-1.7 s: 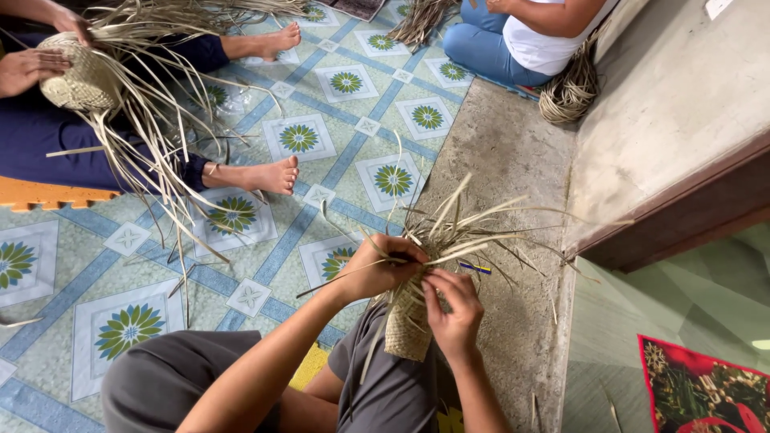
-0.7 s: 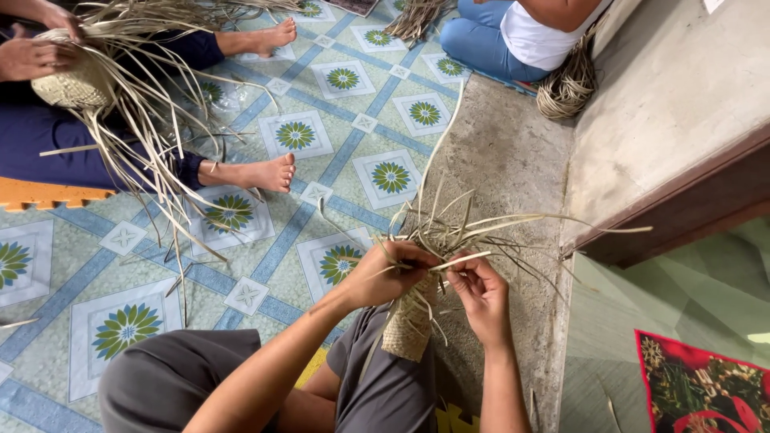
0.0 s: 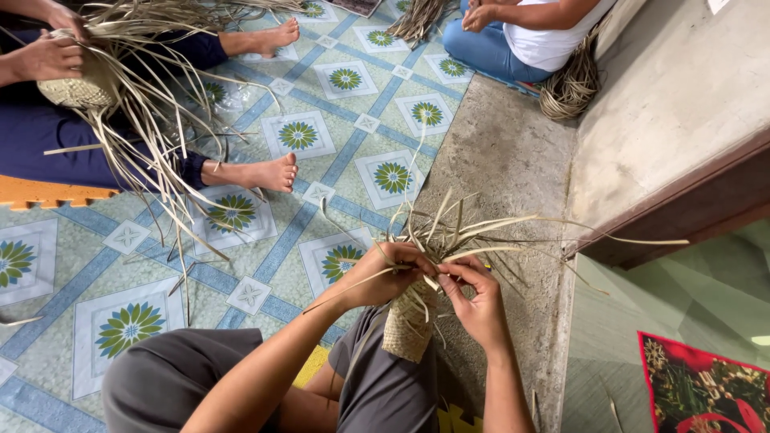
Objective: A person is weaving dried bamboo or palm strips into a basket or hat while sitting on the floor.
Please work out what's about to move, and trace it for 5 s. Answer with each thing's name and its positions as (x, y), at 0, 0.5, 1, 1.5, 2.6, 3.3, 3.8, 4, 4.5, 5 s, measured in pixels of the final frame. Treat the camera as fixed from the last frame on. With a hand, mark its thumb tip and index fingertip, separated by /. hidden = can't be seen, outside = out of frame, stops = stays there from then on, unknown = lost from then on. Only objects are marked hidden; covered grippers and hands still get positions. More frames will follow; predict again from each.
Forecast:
left hand: (421, 276)/(429, 278) (425, 280)/(431, 283) (427, 280)/(431, 276) (423, 273)/(438, 265) (425, 281)/(434, 275) (422, 276)/(426, 271) (426, 275)/(430, 269) (425, 278)/(431, 271) (423, 281)/(431, 276) (424, 281)/(433, 276)
right hand: (439, 275)/(435, 268) (437, 273)/(435, 273) (442, 284)/(443, 285) (439, 283)/(439, 281) (435, 280)/(438, 272) (440, 274)/(439, 268) (435, 278)/(436, 274) stops

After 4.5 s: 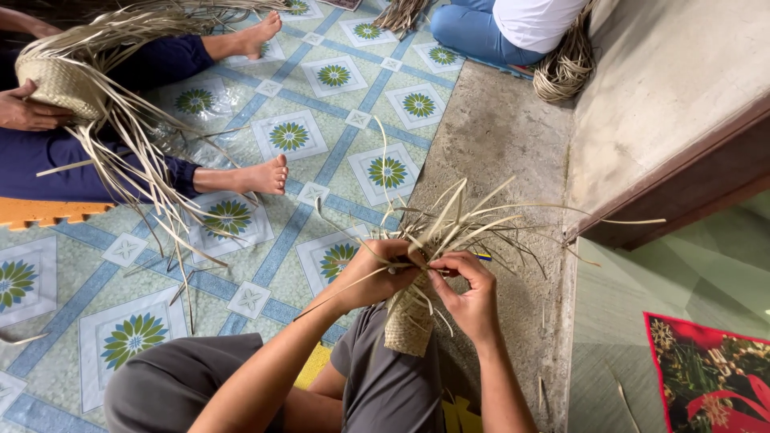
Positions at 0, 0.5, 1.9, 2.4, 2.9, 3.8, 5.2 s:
left hand: (415, 275)/(423, 269) (416, 275)/(425, 270) (419, 271)/(422, 264) (415, 272)/(423, 268) (418, 269)/(420, 271) (422, 276)/(422, 273) (410, 274)/(406, 267)
right hand: (426, 271)/(429, 266) (429, 271)/(435, 268) (431, 267)/(431, 263) (432, 262)/(435, 263) (425, 274)/(421, 270) (433, 272)/(431, 256) (417, 298)/(418, 286)

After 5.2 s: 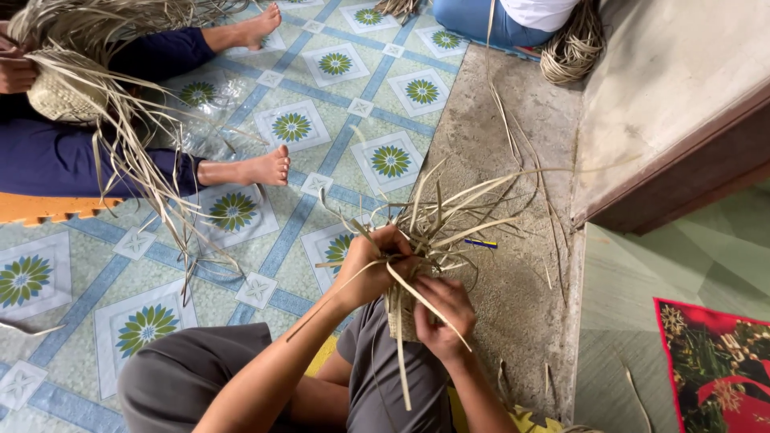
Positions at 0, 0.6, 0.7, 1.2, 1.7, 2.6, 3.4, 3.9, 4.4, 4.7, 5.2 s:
small woven palm-strip basket: (407, 297) (411, 297) (411, 297) (411, 298) (413, 301) (412, 302) (414, 303) (417, 293) (393, 337) (394, 309) (395, 307)
left hand: (411, 267)/(406, 260) (418, 273)/(419, 262) (420, 276)/(422, 261) (415, 262)/(415, 249) (420, 266)/(423, 246) (419, 267)/(419, 245) (420, 276)/(428, 240) (383, 304)/(373, 303) (388, 299)/(392, 292) (403, 271)/(391, 277) (400, 275)/(392, 277)
right hand: (419, 290)/(420, 279) (427, 271)/(429, 263) (428, 274)/(427, 261) (430, 261)/(423, 254) (430, 258)/(433, 253) (426, 282)/(433, 266) (421, 270)/(424, 265) (424, 265)/(425, 267) (399, 307)/(403, 303) (408, 285)/(411, 275) (408, 285)/(411, 279)

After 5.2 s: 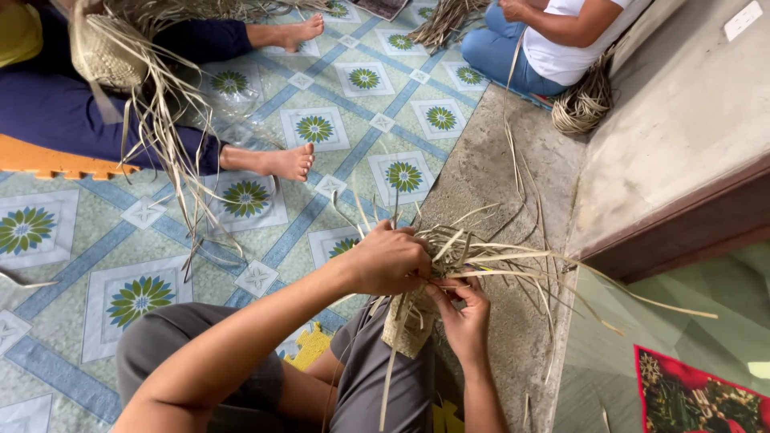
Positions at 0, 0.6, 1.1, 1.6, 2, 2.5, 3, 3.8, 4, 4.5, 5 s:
small woven palm-strip basket: (411, 312) (418, 311) stops
left hand: (421, 281)/(413, 282) (435, 275)/(419, 285) (426, 281)/(420, 284) (432, 284)/(427, 289) (431, 288)/(427, 282) (426, 281)/(423, 282) (437, 291)/(432, 285) (435, 283)/(430, 280) (433, 283)/(430, 281) (442, 285)/(444, 275) (439, 286)/(442, 277)
right hand: (427, 293)/(429, 287) (434, 295)/(434, 286) (434, 294)/(434, 288) (445, 286)/(443, 275) (456, 287)/(456, 277) (441, 295)/(448, 296) (455, 303)/(450, 290) (457, 295)/(461, 286) (463, 302)/(464, 294) (454, 299)/(449, 277) (456, 272)/(446, 263)

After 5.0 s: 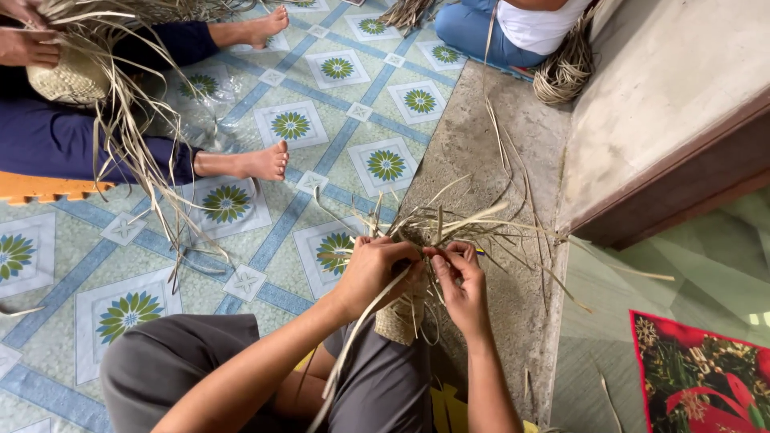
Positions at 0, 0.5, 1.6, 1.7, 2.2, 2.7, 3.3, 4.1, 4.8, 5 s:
left hand: (415, 275)/(417, 266) (413, 273)/(420, 260) (414, 268)/(415, 260) (414, 267)/(417, 260) (422, 270)/(426, 257) (420, 272)/(426, 251) (413, 275)/(420, 249) (421, 280)/(422, 271) (419, 277)/(424, 263) (419, 273)/(424, 260)
right hand: (432, 259)/(422, 251) (425, 263)/(422, 259) (415, 285)/(413, 278) (419, 288)/(414, 275) (431, 266)/(428, 263) (429, 258)/(433, 254) (431, 291)/(425, 274) (430, 291)/(428, 276) (431, 266)/(435, 256) (433, 267)/(438, 259)

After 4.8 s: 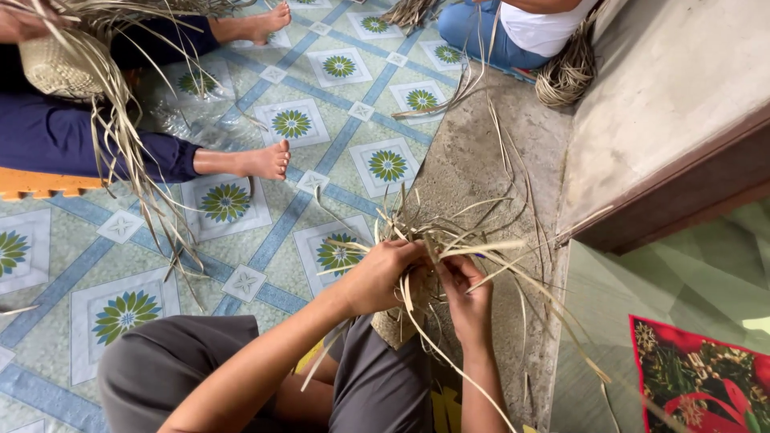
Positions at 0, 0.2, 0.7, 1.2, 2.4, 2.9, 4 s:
right hand: (434, 268)/(438, 258) (435, 269)/(441, 261) (407, 287)/(410, 294) (428, 286)/(430, 279) (429, 284)/(426, 269) (432, 309)/(433, 303) (426, 282)/(427, 278)

